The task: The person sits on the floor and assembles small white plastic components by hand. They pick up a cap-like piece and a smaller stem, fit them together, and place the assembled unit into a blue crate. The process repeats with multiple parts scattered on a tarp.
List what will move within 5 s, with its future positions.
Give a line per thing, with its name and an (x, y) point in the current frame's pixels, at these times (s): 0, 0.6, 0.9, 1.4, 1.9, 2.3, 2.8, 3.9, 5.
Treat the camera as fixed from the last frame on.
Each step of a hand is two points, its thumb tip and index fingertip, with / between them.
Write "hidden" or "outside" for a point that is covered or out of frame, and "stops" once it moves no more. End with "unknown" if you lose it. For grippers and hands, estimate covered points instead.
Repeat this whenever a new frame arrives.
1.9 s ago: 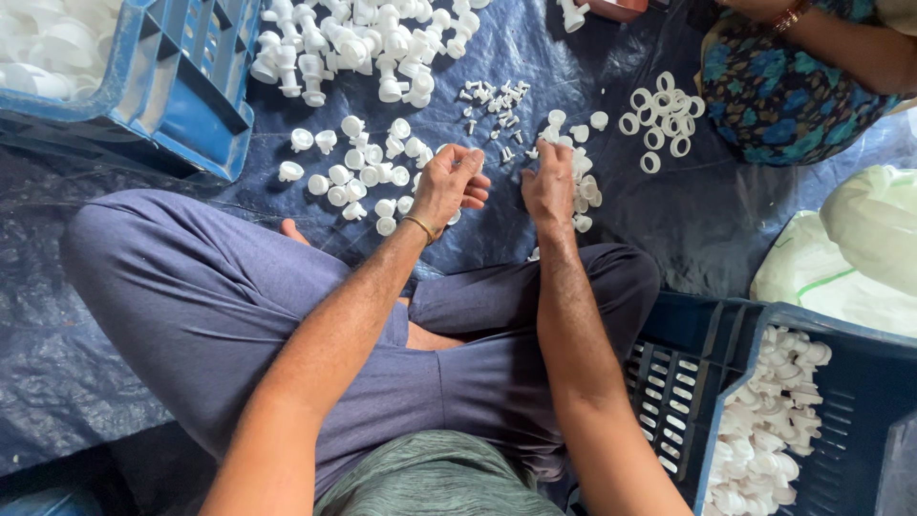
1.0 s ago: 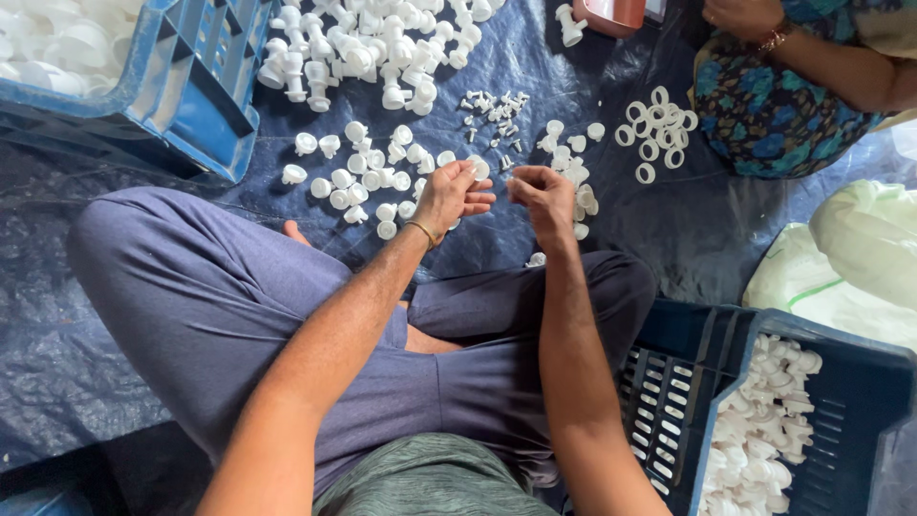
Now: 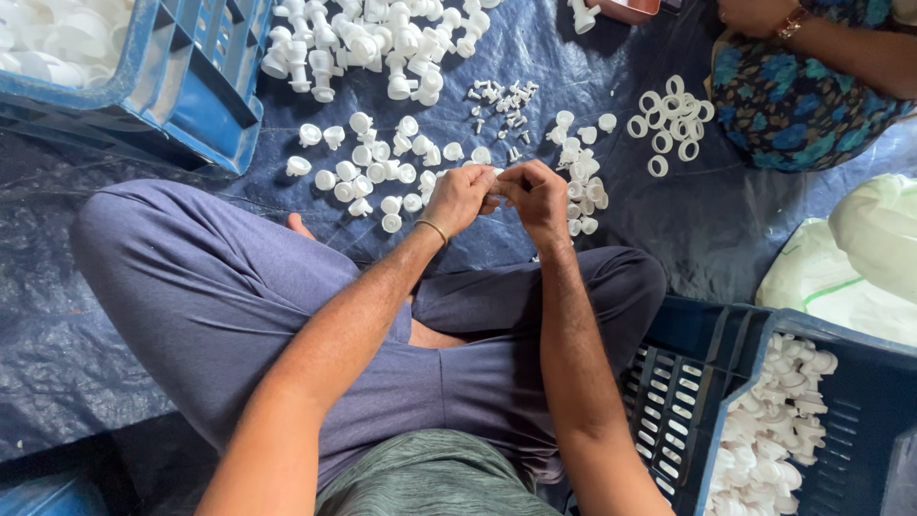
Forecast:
white plastic cap: hidden hidden hidden (541, 200) (482, 183) (473, 176) (478, 184) hidden hidden
small white stem: hidden (513, 163) (513, 163) (513, 163) (517, 181) (489, 182) hidden hidden hidden
left hand: (493, 172)/(500, 176) (459, 133)/(458, 139) (463, 137)/(463, 141) (500, 204)/(497, 200) (486, 163)/(490, 165) (465, 150)/(481, 161) (476, 157)/(480, 164) (470, 136)/(463, 143) (501, 192)/(488, 171)
right hand: (496, 183)/(501, 177) (497, 187)/(496, 171) (524, 183)/(528, 166) (540, 202)/(541, 191) (516, 177)/(518, 168) (497, 187)/(495, 179) (486, 195)/(483, 189) (545, 201)/(558, 186) (519, 168)/(522, 159)

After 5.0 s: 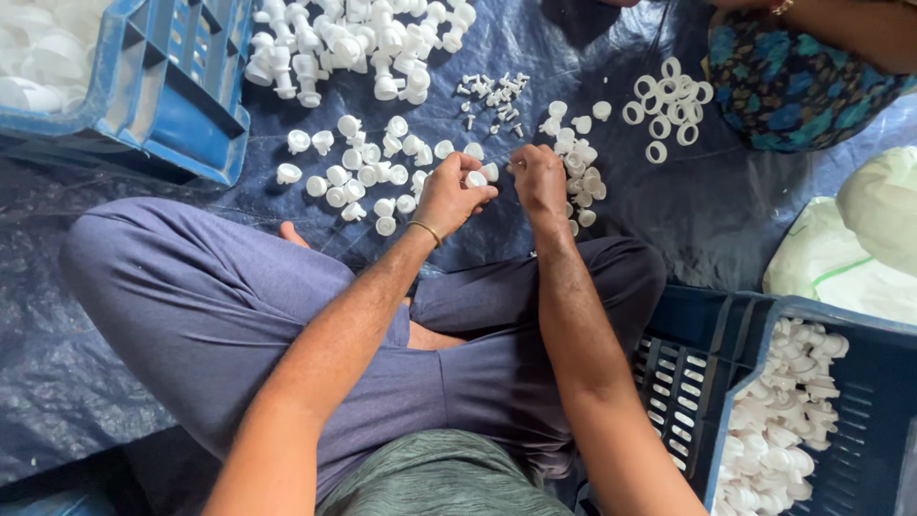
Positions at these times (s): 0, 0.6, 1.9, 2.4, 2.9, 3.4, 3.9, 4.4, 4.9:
white plastic cap: hidden hidden hidden hidden hidden (450, 221) (446, 223) (480, 220) (502, 198)
small white stem: hidden hidden hidden (535, 165) (500, 185) (463, 206) (445, 222) hidden hidden
left hand: (493, 190)/(479, 170) (488, 185)/(481, 154) (508, 232)/(514, 229) (577, 221)/(570, 203) (545, 239)/(545, 230) (445, 222)/(457, 220) (441, 211)/(451, 224) (442, 209)/(439, 220) (471, 242)/(467, 239)
right hand: (511, 164)/(514, 154) (495, 179)/(489, 178) (509, 170)/(513, 151) (551, 152)/(553, 138) (522, 166)/(528, 156) (469, 201)/(471, 195) (450, 231)/(451, 219) (474, 226)/(488, 218) (557, 221)/(558, 215)

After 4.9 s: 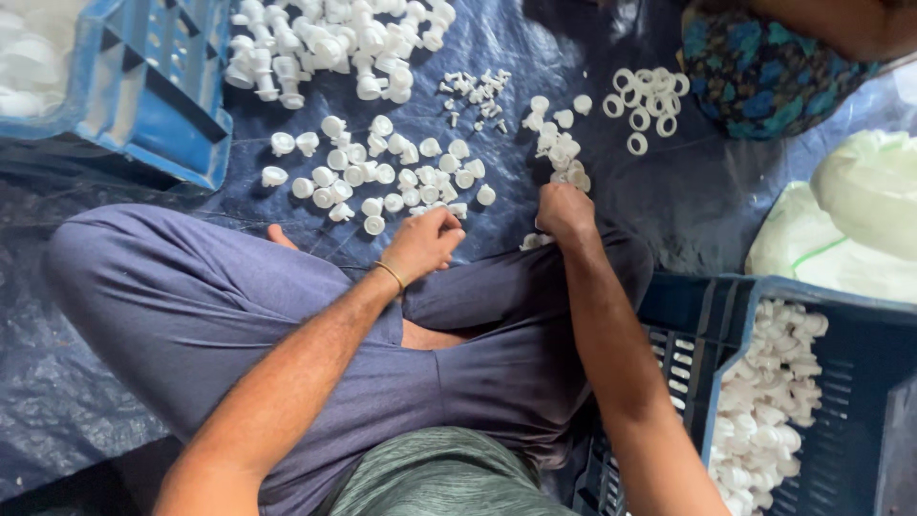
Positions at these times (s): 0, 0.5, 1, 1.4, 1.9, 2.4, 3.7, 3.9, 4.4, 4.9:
white plastic cap: hidden (451, 213) (448, 181) (439, 168) (437, 167) (441, 121) (436, 129) (436, 129) hidden hidden
white plastic cap: hidden hidden hidden hidden hidden hidden (419, 164) (429, 159) (433, 132) (433, 130)
small white stem: hidden hidden hidden hidden hidden hidden (483, 108) (487, 108) (441, 106) (434, 116)
left hand: (462, 232)/(458, 230) (465, 224)/(470, 201) (460, 191)/(454, 177) (446, 168)/(451, 169) (445, 163)/(452, 169) (418, 140)/(425, 154) (434, 155)/(438, 158) (437, 164)/(436, 147) (439, 140)/(438, 123) (440, 139)/(438, 120)
right hand: (545, 210)/(545, 204) (502, 126)/(505, 105) (468, 147)/(465, 145) (453, 162)/(454, 156) (453, 167)/(447, 157) (436, 131)/(444, 118) (483, 119)/(481, 98) (477, 106)/(479, 99) (449, 106)/(449, 97) (440, 125)/(441, 115)

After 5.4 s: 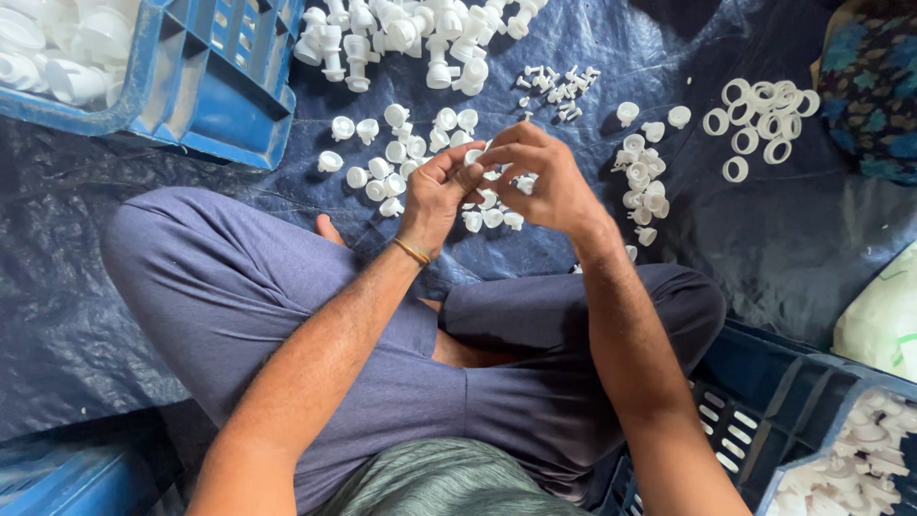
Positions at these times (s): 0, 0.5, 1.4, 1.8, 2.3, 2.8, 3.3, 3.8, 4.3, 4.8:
white plastic cap: (474, 158) (497, 111) hidden hidden hidden hidden hidden hidden hidden hidden
white plastic cap: hidden hidden hidden (461, 161) (485, 159) (488, 164) (515, 170) (573, 134) hidden hidden
left hand: (479, 166)/(485, 148) (469, 152)/(470, 147) (484, 148)/(485, 122) (487, 153)/(482, 141) (502, 169)/(492, 153) (501, 171)/(502, 164) (495, 162)/(496, 161) (492, 159)/(491, 161) (489, 170)/(490, 172) (494, 179)/(496, 179)
right hand: (496, 178)/(482, 162) (500, 120)/(505, 116) (555, 137)/(551, 124) (538, 107)/(548, 99) (546, 108)/(541, 101) (497, 159)/(491, 145) (504, 186)/(493, 166) (568, 139)/(576, 132) (545, 138)/(552, 137) (625, 163)/(643, 145)

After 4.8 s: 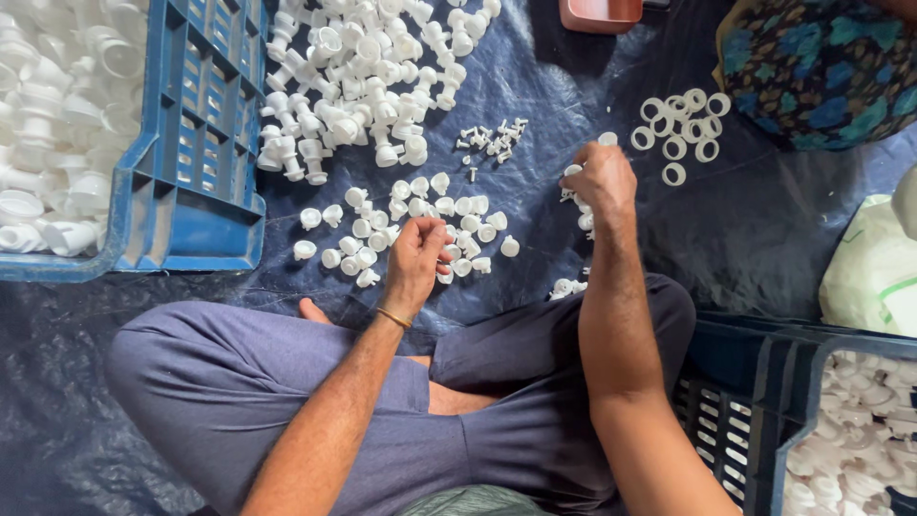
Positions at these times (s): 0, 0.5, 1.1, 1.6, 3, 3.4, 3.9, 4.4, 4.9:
white plastic cap: (573, 172) (473, 205) (440, 233) (445, 230) (488, 190) hidden hidden hidden hidden
left hand: (441, 228)/(445, 228) (433, 227)/(444, 223) (452, 233)/(453, 216) (460, 241)/(450, 220) (446, 235)/(431, 213) (453, 237)/(441, 219) (457, 245)/(447, 227) (451, 249)/(465, 251) (468, 241)/(472, 226)
right hand: (565, 186)/(577, 166) (505, 199)/(502, 185) (513, 149)/(512, 144) (479, 198)/(477, 198) (490, 181)/(500, 176) (476, 166)/(480, 162) (561, 171)/(563, 175) (481, 266)/(480, 258) (478, 228)/(477, 221)

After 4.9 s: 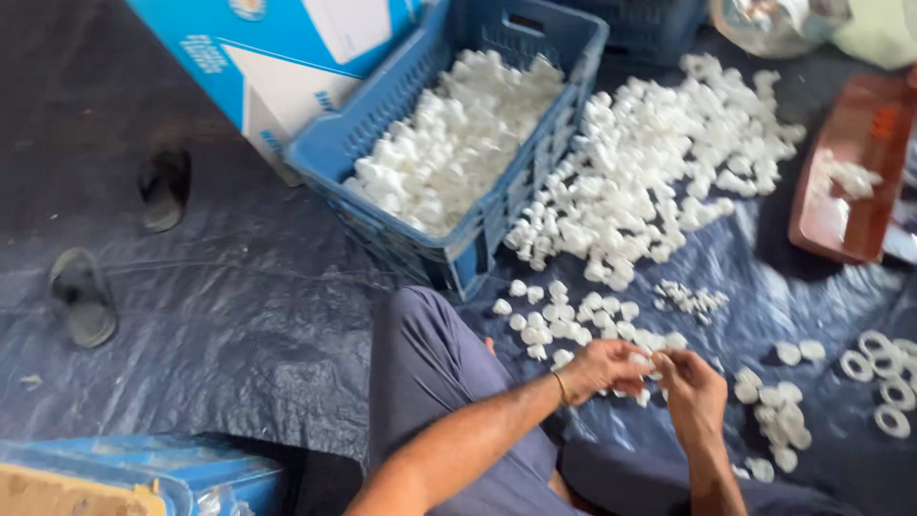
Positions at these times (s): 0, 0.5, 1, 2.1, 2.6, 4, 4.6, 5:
white plastic cap: (640, 361) (638, 370) (637, 378) (626, 375) hidden hidden hidden hidden
white plastic cap: hidden hidden hidden hidden (753, 392) (618, 381) (619, 375) (620, 372)
left hand: (644, 364)/(649, 356) (636, 384)/(654, 365) (640, 383)/(649, 374) (641, 386)/(642, 373) (561, 415)/(562, 405) (632, 393)/(623, 383) (634, 390)/(625, 378) (628, 384)/(622, 373)
right hand: (657, 357)/(657, 353) (653, 364)/(657, 358) (648, 370)/(653, 365) (639, 375)/(640, 377) (747, 390)/(764, 379) (625, 375)/(629, 369) (633, 380)/(633, 371) (633, 387)/(626, 375)

